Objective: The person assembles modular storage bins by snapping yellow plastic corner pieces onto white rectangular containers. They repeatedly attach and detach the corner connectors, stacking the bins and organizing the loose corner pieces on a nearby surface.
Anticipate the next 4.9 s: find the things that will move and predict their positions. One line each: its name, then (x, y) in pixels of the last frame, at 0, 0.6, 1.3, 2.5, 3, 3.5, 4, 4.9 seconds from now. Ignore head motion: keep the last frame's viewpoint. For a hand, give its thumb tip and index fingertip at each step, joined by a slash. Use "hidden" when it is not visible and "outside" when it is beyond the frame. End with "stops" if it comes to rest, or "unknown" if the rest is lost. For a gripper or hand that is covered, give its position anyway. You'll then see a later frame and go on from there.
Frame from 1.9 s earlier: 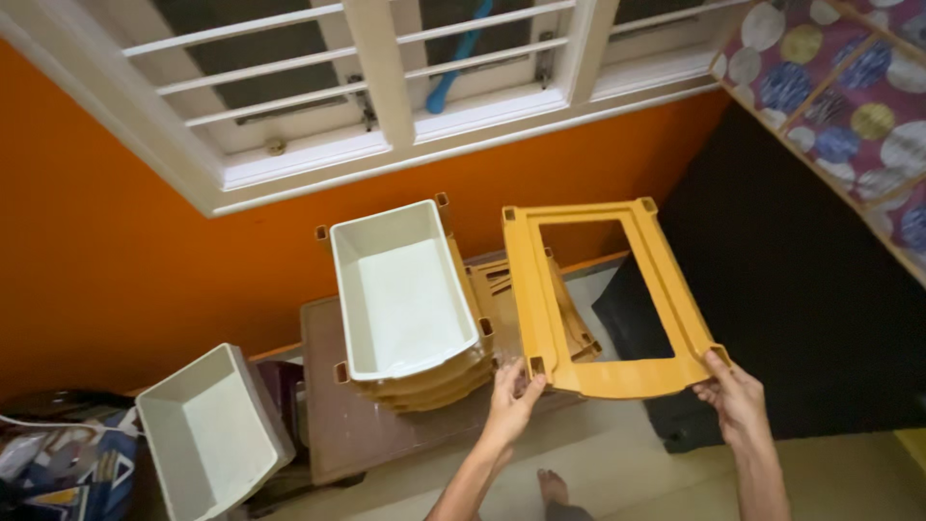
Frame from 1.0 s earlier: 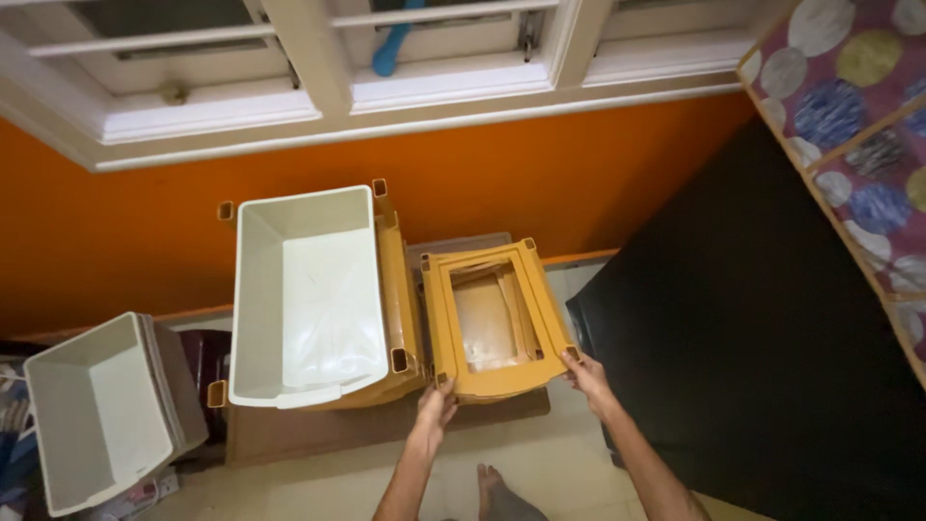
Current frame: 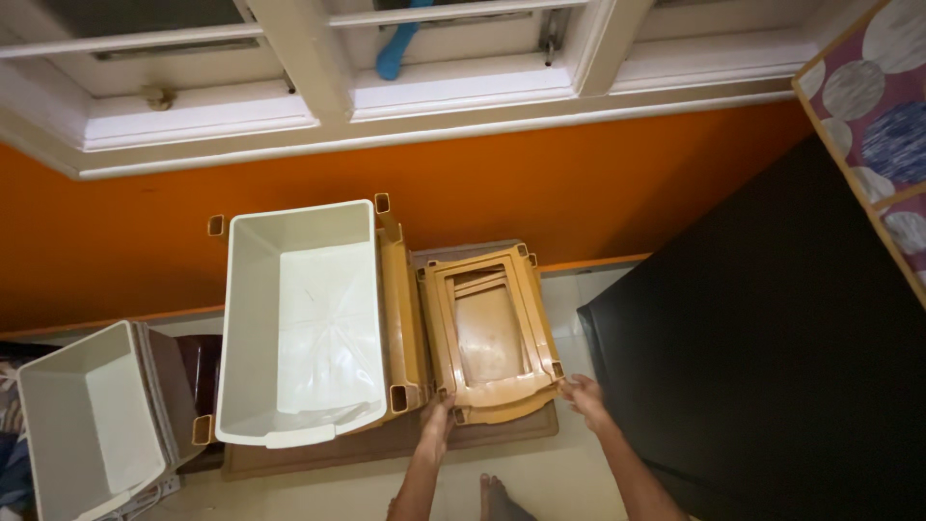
yellow rectangular plastic frame: (489, 330) (501, 312) stops
yellow plastic corner post: (399, 398) (399, 398) (389, 389) (337, 366) (412, 425) outside hidden hidden
left hand: (455, 388)/(451, 385) (396, 422)/(393, 411) (296, 455)/(293, 432) (364, 413)/(363, 402) (370, 402)/(371, 390) (469, 413)/(468, 371) outside outside
right hand: (555, 376)/(566, 370) (480, 377)/(486, 365) (395, 389)/(412, 352) (377, 339)/(391, 301) (458, 396)/(481, 363) outside unknown

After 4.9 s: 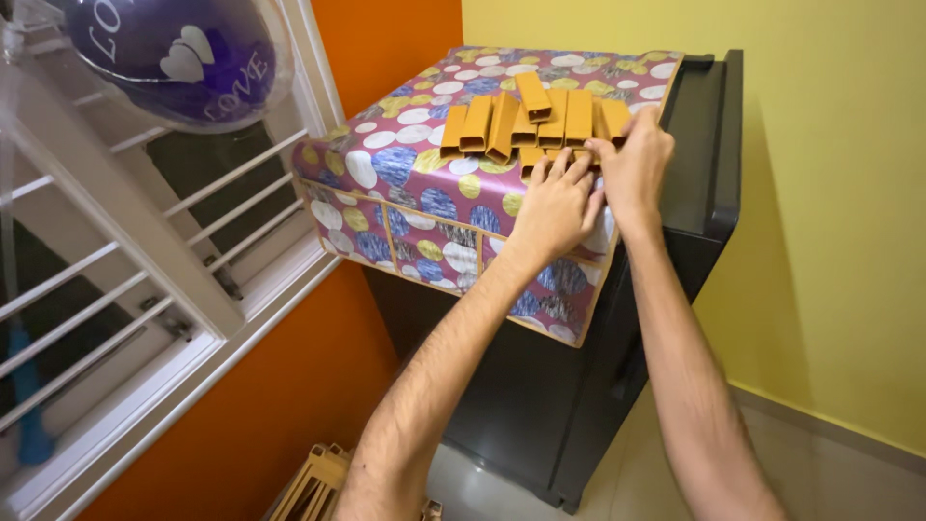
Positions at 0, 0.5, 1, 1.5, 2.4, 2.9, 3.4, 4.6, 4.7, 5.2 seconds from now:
yellow plastic corner post: (615, 119) (607, 108) (611, 104) (603, 121) (586, 115) (577, 111) (577, 111) hidden hidden hidden
pile of yellow corner posts: (528, 122) (528, 122) (544, 112) (545, 117) (540, 117) (536, 111) (534, 116) (434, 153) (434, 153) hidden
left hand: (599, 194)/(588, 174) (582, 182)/(569, 143) (517, 161)/(491, 123) (521, 168)/(495, 117) (523, 152)/(492, 107) (517, 146)/(485, 105) (515, 151)/(481, 110) (362, 371)/(321, 340) (318, 427)/(270, 406) outside
right hand: (596, 139)/(629, 132) (587, 153)/(604, 110) (582, 169)/(592, 112) (577, 163)/(597, 100) (495, 102)/(518, 87) (501, 53)/(529, 45) (500, 90)/(527, 82) (323, 304)/(322, 270) (301, 373)/(301, 339) outside

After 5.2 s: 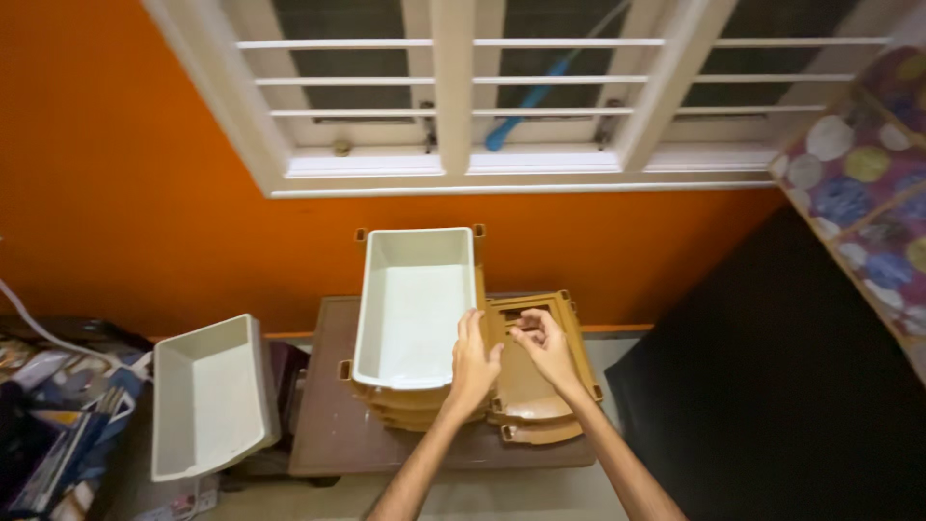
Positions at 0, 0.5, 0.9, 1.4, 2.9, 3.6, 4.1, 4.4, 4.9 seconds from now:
yellow plastic corner post: (479, 233) (479, 233) (479, 233) (497, 226) (524, 219) (588, 247) (741, 304) outside outside
left hand: (499, 345)/(479, 310) (473, 348)/(461, 320) (499, 287)/(488, 261) (500, 275)/(489, 238) (499, 269)/(488, 237) (564, 295)/(564, 246) (685, 343)/(703, 309) (873, 356)/(895, 329) outside
right hand: (516, 333)/(523, 317) (520, 326)/(527, 314) (515, 286)/(525, 267) (495, 255)/(497, 232) (521, 229)/(520, 219) (590, 254)/(596, 238) (709, 322)/(745, 294) (882, 345)/outside outside

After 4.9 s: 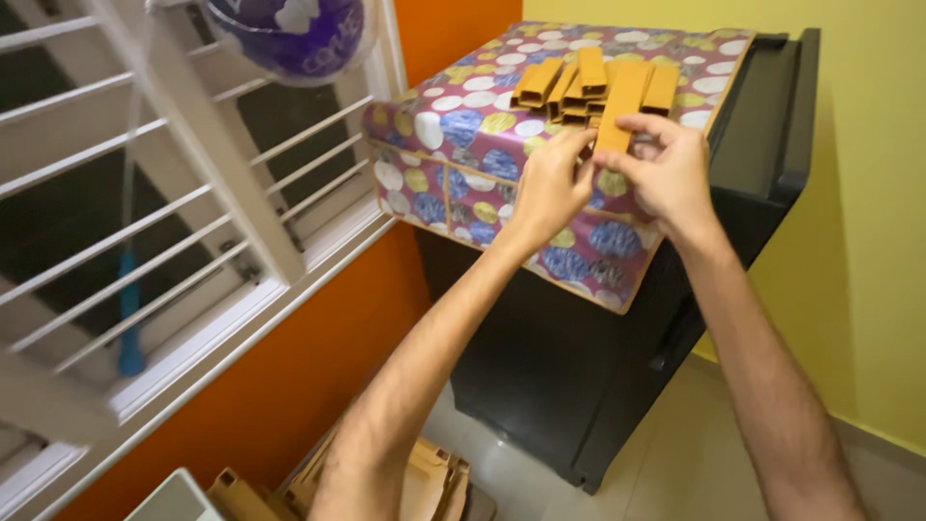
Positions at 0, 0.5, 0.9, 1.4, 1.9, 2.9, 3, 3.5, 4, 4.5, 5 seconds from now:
yellow plastic corner post: (621, 110) (636, 77) stops
left hand: (593, 159)/(593, 132) (617, 104)/(609, 98) (596, 134)/(596, 124) (364, 271)/(355, 258) outside/(95, 519) outside outside outside outside outside outside
right hand: (602, 158)/(615, 127) (633, 113)/(642, 93) (625, 106)/(638, 93) (394, 225)/(395, 214) (172, 454)/(168, 440) outside outside outside outside outside outside

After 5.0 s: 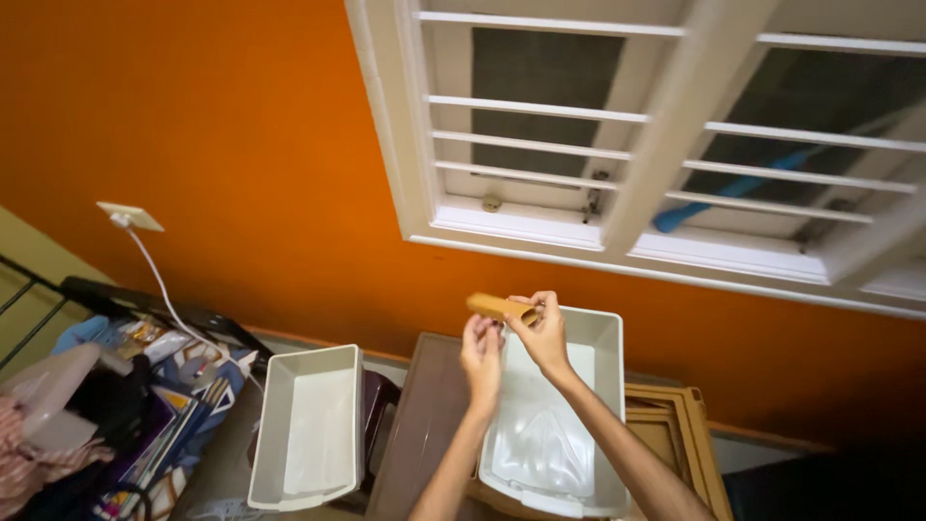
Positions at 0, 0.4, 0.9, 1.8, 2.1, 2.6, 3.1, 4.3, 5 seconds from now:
yellow plastic corner post: (501, 308) (593, 323) outside hidden hidden hidden hidden hidden hidden
left hand: (491, 330)/(481, 315) (575, 356)/(576, 324) outside unknown
right hand: (509, 313)/(529, 302) (584, 361)/(598, 329) outside unknown

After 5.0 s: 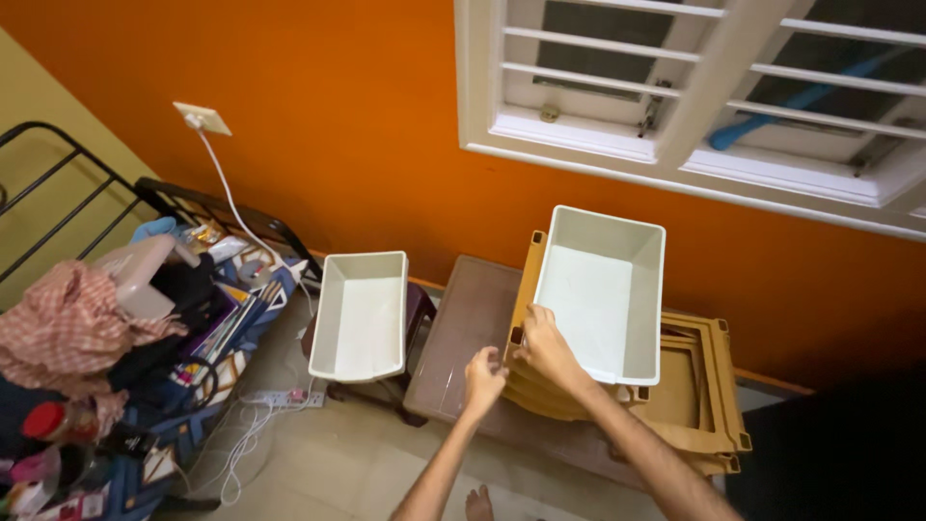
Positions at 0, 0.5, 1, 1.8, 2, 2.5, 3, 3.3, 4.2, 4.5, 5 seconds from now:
yellow plastic corner post: (517, 337) (511, 334) (514, 326) (596, 301) (683, 307) outside outside hidden hidden hidden hidden
left hand: (505, 369)/(496, 349) (508, 353)/(510, 338) (503, 361)/(485, 337) (567, 294)/(554, 265) (670, 296)/(653, 258) outside outside unknown
right hand: (518, 353)/(525, 322) (511, 345)/(518, 324) (519, 320)/(538, 309) (616, 320)/(620, 314) (695, 328)/(698, 329) outside outside unknown

